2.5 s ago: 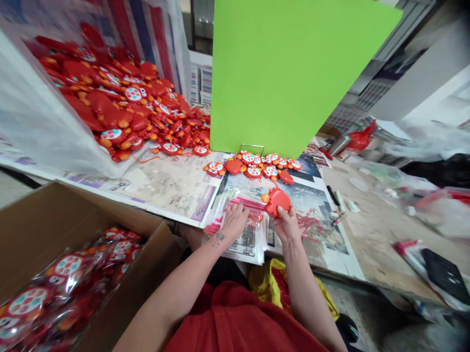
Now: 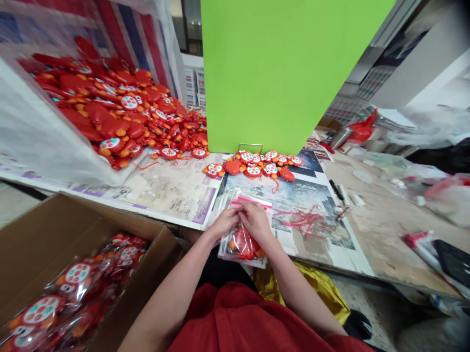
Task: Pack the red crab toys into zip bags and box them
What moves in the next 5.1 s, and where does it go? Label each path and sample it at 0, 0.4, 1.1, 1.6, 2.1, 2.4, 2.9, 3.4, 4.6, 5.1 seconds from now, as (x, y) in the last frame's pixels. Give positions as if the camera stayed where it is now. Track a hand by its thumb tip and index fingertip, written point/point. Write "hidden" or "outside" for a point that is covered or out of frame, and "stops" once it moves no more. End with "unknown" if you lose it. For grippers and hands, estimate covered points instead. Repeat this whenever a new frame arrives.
red crab toy: (245, 242) (246, 242) (248, 241) (248, 240) (250, 237) (251, 238) (254, 236) (258, 235) hidden hidden
clear bag with pink strip: (245, 236) (245, 237) (246, 236) (247, 236) (249, 234) (250, 234) (252, 236) (255, 237) hidden hidden
right hand: (241, 212)/(235, 201) (248, 209)/(247, 199) (241, 210)/(235, 197) (243, 208)/(236, 197) (313, 218)/(315, 214) (307, 226)/(301, 220) (270, 222)/(269, 220) (278, 218)/(276, 219) (242, 197)/(236, 192) unknown

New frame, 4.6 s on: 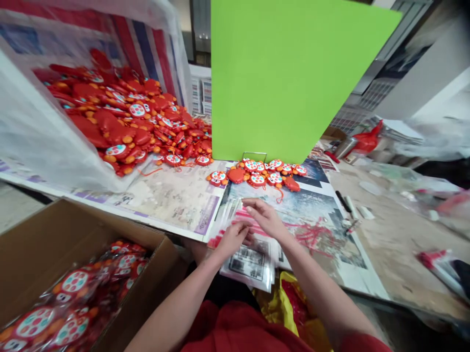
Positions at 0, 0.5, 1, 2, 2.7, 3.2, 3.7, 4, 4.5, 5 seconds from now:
red crab toy: (300, 170) (300, 170) (300, 170) (296, 178) (283, 227) (287, 227) (286, 225) (287, 225) (267, 215) (269, 221)
left hand: (251, 228)/(254, 227) (249, 230)/(252, 233) (247, 232)/(252, 238) (250, 230)/(254, 231) (256, 232)/(256, 225) (257, 228)/(255, 223) (258, 228)/(257, 229) (258, 229)/(258, 228) (258, 231)/(266, 223) (262, 231)/(259, 229)

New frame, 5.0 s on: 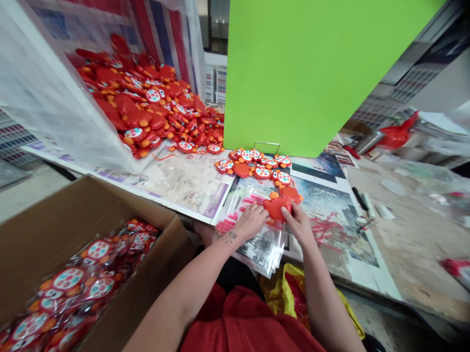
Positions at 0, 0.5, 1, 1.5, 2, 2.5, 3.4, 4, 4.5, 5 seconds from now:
red crab toy: (277, 208) (270, 215) (269, 224) (270, 220) (263, 226) stops
clear bag with pink strip: (261, 241) (262, 240) (263, 240) (262, 238) (262, 227) (258, 233) stops
left hand: (269, 219)/(266, 218) (267, 215)/(265, 213) (268, 216)/(268, 216) (268, 215)/(266, 215) (261, 203)/(256, 192) (258, 211)/(258, 204) (256, 213)/(259, 206) (255, 213)/(259, 208) stops
right hand: (282, 207)/(282, 201) (269, 200)/(266, 201) (265, 205)/(263, 213) (284, 220)/(277, 213) (285, 210)/(281, 198) (262, 203)/(257, 192) unknown

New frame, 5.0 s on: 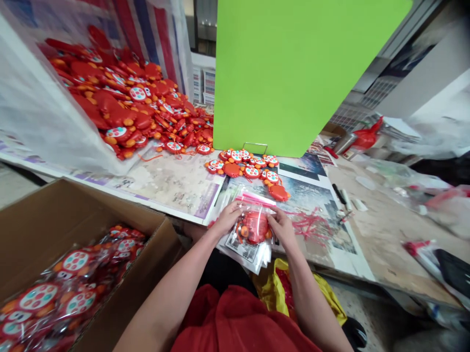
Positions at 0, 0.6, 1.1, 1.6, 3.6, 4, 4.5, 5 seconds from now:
red crab toy: (278, 193) (278, 193) (278, 193) (278, 193) (282, 197) (275, 207) (273, 218) (260, 207)
left hand: (248, 209)/(247, 206) (247, 209)/(247, 206) (241, 212)/(241, 214) (245, 207)/(245, 212) (258, 221)/(256, 219) (257, 218)/(257, 208) (255, 215)/(254, 209) (257, 218)/(255, 220)

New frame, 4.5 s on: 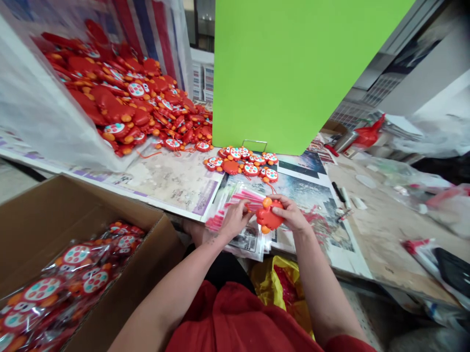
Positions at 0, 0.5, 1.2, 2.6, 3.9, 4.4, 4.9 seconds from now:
red crab toy: (269, 215) (257, 204) (250, 209) (252, 220) (254, 230) stops
clear bag with pink strip: (246, 227) (250, 229) (246, 227) (251, 235) (250, 229) stops
left hand: (252, 213)/(252, 206) (254, 215)/(253, 217) (251, 210)/(249, 213) (248, 225)/(242, 221) (249, 208)/(245, 211) (250, 211)/(249, 211) (249, 213)/(251, 211)
right hand: (271, 207)/(267, 198) (253, 191)/(250, 194) (263, 209)/(258, 206) (270, 211)/(267, 202) (268, 206)/(263, 197) (257, 205)/(253, 201) (244, 206)/(237, 197)

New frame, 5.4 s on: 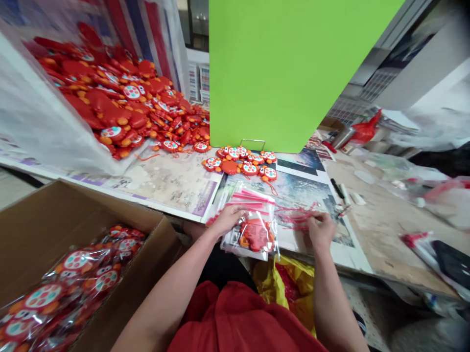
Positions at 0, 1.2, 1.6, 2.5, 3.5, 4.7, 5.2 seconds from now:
red crab toy: (269, 173) (269, 173) (269, 173) (269, 173) (272, 191) (252, 213) (252, 212)
right hand: (309, 218)/(308, 216) (277, 218)/(272, 219) (272, 215)/(268, 209) (229, 188)/(227, 170) (270, 197)/(277, 189) (254, 204)/(248, 201) unknown

